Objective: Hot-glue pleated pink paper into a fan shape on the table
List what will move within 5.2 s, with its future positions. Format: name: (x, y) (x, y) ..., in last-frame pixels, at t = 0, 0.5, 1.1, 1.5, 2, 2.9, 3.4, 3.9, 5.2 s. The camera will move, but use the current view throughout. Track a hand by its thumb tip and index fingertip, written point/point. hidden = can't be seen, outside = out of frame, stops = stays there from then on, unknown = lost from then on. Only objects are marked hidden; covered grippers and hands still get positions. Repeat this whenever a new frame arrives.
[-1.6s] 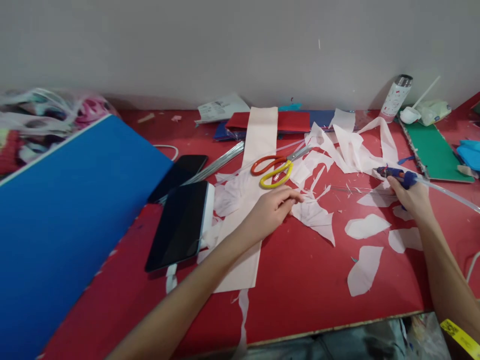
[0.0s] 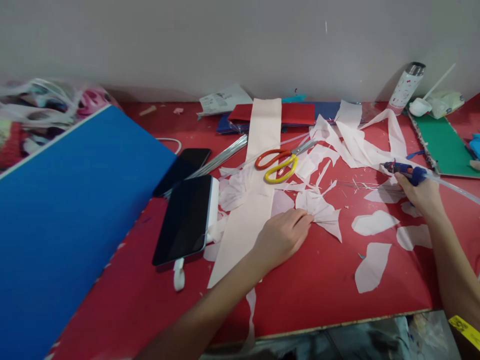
blue hot glue gun: (405, 170) (405, 171) (404, 170) (408, 171) (403, 172) (397, 178) (385, 190) (372, 208) (358, 216)
right hand: (396, 174)/(397, 175) (395, 174)/(398, 174) (396, 175)/(398, 175) (397, 175)/(403, 184) (394, 177)/(402, 185) (387, 183)/(397, 188) (380, 197)/(385, 203) (366, 218)/(371, 222) (352, 228)/(360, 229)

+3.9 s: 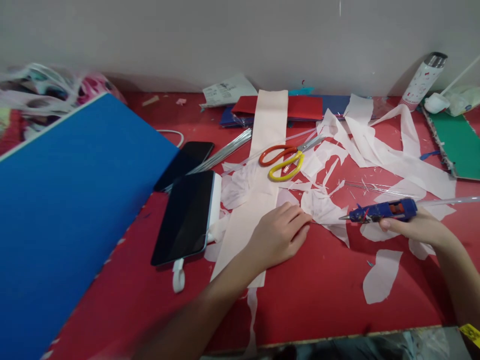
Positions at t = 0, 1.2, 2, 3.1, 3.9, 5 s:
blue hot glue gun: (383, 211) (367, 219) (363, 220) (362, 219) (364, 219) (369, 218)
right hand: (376, 222)/(381, 226) (361, 232)/(369, 232) (357, 231)/(365, 229) (357, 234)/(356, 230) (357, 233)/(360, 228) (361, 232)/(372, 233)

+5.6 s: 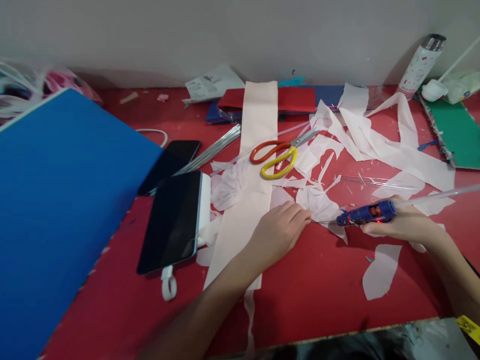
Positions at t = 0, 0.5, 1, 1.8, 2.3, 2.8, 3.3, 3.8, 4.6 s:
blue hot glue gun: (368, 213) (370, 213) (373, 213) (377, 213) (378, 212) (379, 211) (380, 212) (381, 212) (390, 209)
right hand: (363, 227)/(367, 225) (365, 226)/(369, 224) (366, 226)/(370, 225) (371, 227)/(370, 224) (373, 225)/(377, 226) (375, 226)/(371, 222) (377, 226)/(374, 219) (376, 223)/(378, 219) (385, 221)/(385, 218)

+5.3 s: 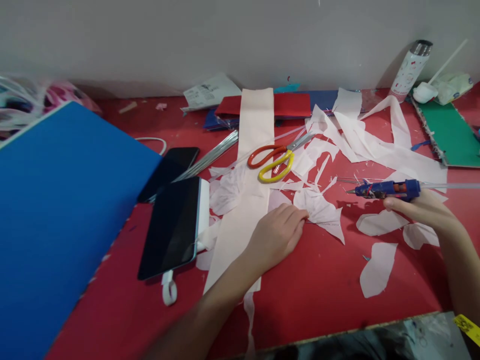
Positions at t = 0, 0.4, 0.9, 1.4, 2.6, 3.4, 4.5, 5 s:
left hand: (300, 220)/(306, 221) (321, 238)/(326, 213) (323, 248)/(331, 225) (328, 258)/(335, 231) (326, 257)/(330, 221) (336, 270)/(339, 231) (335, 265)/(339, 238) (339, 263)/(339, 239)

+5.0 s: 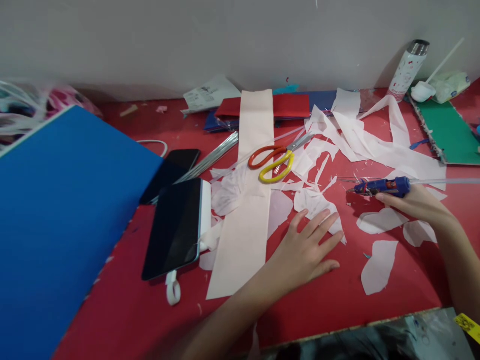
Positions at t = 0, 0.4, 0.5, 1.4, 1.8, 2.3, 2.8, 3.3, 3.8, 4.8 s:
blue hot glue gun: (382, 187) (380, 187) (380, 188) (381, 186) (380, 186) (380, 187) (380, 187) (380, 186) (380, 187) (393, 172)
left hand: (340, 262)/(340, 238) (327, 234)/(330, 230) (327, 230)/(330, 230) (335, 214)/(332, 219) (334, 211)/(330, 216) (308, 226)/(323, 224) (311, 230)/(324, 229) (312, 228)/(324, 227) (330, 229)/(327, 228) (331, 227)/(332, 229)

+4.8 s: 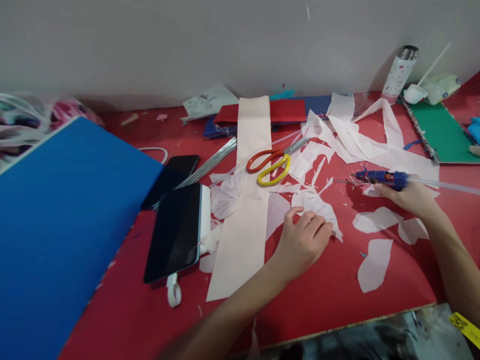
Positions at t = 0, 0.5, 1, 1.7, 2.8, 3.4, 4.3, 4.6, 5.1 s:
blue hot glue gun: (387, 173) (392, 167) stops
short thin wire: hidden hidden (353, 180) (348, 180) (353, 182) (350, 183) (333, 226) stops
left hand: (327, 228)/(328, 230) (326, 199)/(326, 200) (339, 178)/(338, 180) (331, 176)/(330, 179) (335, 192)/(332, 198) (328, 201)/(329, 206) (317, 242)/(322, 247) (322, 235)/(324, 240) (321, 241)/(325, 245)

